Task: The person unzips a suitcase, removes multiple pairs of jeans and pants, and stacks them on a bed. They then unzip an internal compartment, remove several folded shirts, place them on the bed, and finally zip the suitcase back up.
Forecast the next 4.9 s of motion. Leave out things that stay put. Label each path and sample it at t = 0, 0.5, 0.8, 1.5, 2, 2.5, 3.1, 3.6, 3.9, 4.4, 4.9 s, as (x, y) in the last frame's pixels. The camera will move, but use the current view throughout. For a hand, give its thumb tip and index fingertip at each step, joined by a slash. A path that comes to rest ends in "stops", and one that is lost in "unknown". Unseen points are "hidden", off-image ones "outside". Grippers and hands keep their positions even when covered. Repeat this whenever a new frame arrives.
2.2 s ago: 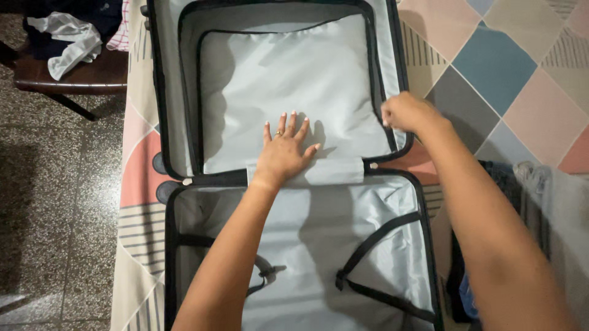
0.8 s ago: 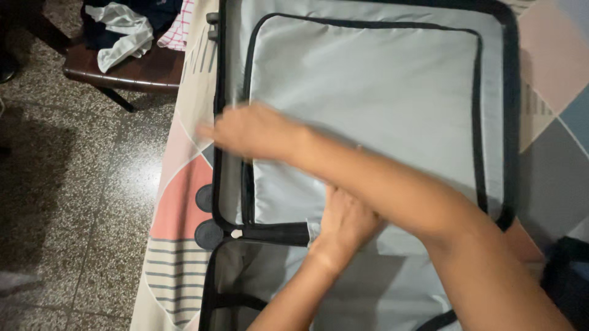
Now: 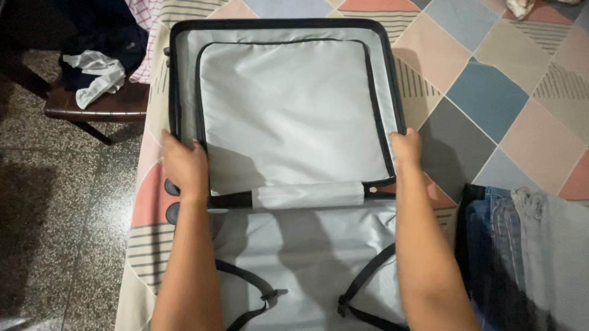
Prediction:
grey hard-shell suitcase: (293, 191) (287, 196) (291, 205) (332, 319) (309, 260) (306, 258) (339, 274) (326, 288) (326, 291) (327, 293) (321, 300)
left hand: (190, 141)/(159, 125) (172, 142)/(171, 148) (150, 170)/(155, 163) outside/(168, 313) outside/(128, 328) outside/(104, 321) (194, 186)/(204, 179) (224, 168)/(226, 171) (227, 161)/(231, 166) (218, 155)/(229, 166) (198, 177)/(209, 172)
right hand: (391, 134)/(392, 131) (401, 140)/(402, 142) (425, 165)/(426, 161) outside outside outside (183, 193)/(185, 154) (188, 202)/(192, 180) (183, 209)/(192, 187) (187, 210)/(188, 183) (180, 215)/(188, 191)

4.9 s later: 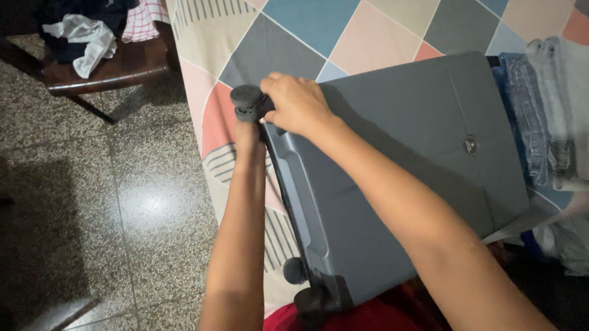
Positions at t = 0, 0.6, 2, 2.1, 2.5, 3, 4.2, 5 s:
grey hard-shell suitcase: (394, 173) (392, 175) (385, 165) (386, 163) (388, 155) (377, 144) (390, 156) (387, 164)
left hand: (249, 103)/(256, 98) (247, 108)/(254, 98) (238, 188)/(254, 183) (240, 195)/(256, 194) (265, 263)/(274, 254) (272, 276)/(279, 263) (261, 263)/(262, 261) (266, 283)/(267, 281)
right hand: (265, 123)/(269, 98) (263, 118)/(266, 94) (312, 313)/(300, 285) (310, 308)/(297, 281) (301, 289)/(292, 269) (287, 281)/(279, 265) (308, 258)/(297, 247) (300, 273)/(288, 266)

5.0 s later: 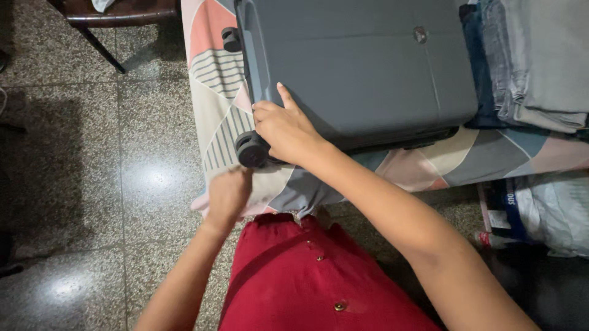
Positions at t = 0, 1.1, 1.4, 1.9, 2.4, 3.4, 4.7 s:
grey hard-shell suitcase: (357, 51) (367, 57) (362, 54) (375, 58) (361, 64) stops
left hand: (248, 174)/(249, 174) (274, 176)/(277, 171) (279, 171)/(276, 171) (265, 171)/(270, 165) (316, 185)/(318, 177) (357, 141)/(374, 127) (259, 148)/(261, 150)
right hand: (275, 146)/(265, 137) (344, 160)/(339, 158) (364, 157)/(358, 149) (385, 152)/(377, 152) (370, 158)/(369, 163) (357, 163)/(360, 167) (344, 165)/(348, 170)

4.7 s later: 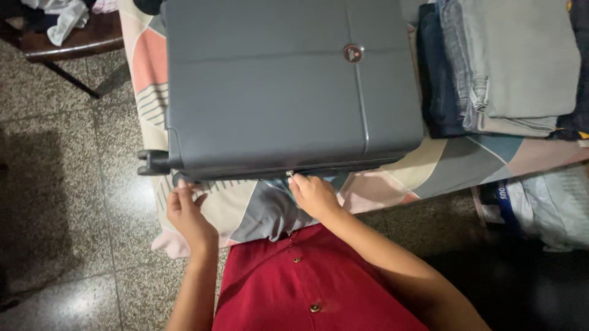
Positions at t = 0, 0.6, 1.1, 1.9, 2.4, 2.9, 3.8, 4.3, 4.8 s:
grey hard-shell suitcase: (290, 72) (289, 59) (289, 64) (272, 80) (260, 80) (256, 83) (251, 99) (254, 110) (255, 111)
left hand: (187, 182)/(196, 180) (166, 126)/(179, 110) (164, 129)/(178, 115) (189, 162)/(126, 182) (334, 64)/(313, 32) (330, 69)/(310, 38) outside outside/(359, 2) outside/(366, 11)
right hand: (290, 183)/(297, 186) (262, 175)/(270, 183) (342, 171)/(348, 181) (418, 119)/(410, 114) (395, 78)/(396, 81) (381, 29)/(382, 33) (377, 29)/(369, 22) (381, 33)/(376, 31) (343, 11)/(341, 19)

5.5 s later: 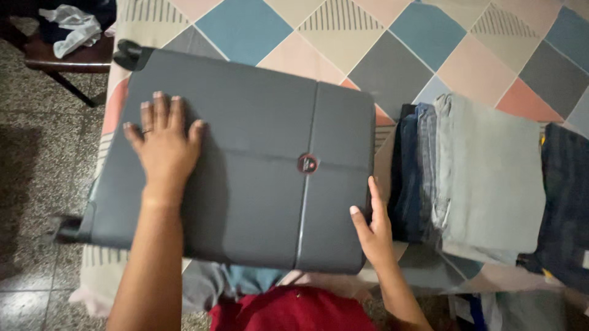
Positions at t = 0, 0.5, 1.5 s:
grey hard-shell suitcase: (239, 158) (240, 170) (255, 158)
left hand: (200, 122)/(175, 95) (123, 186)/(99, 180) (253, 214)/(242, 186)
right hand: (356, 206)/(370, 179) (331, 230)/(330, 216) (295, 202)/(298, 178)

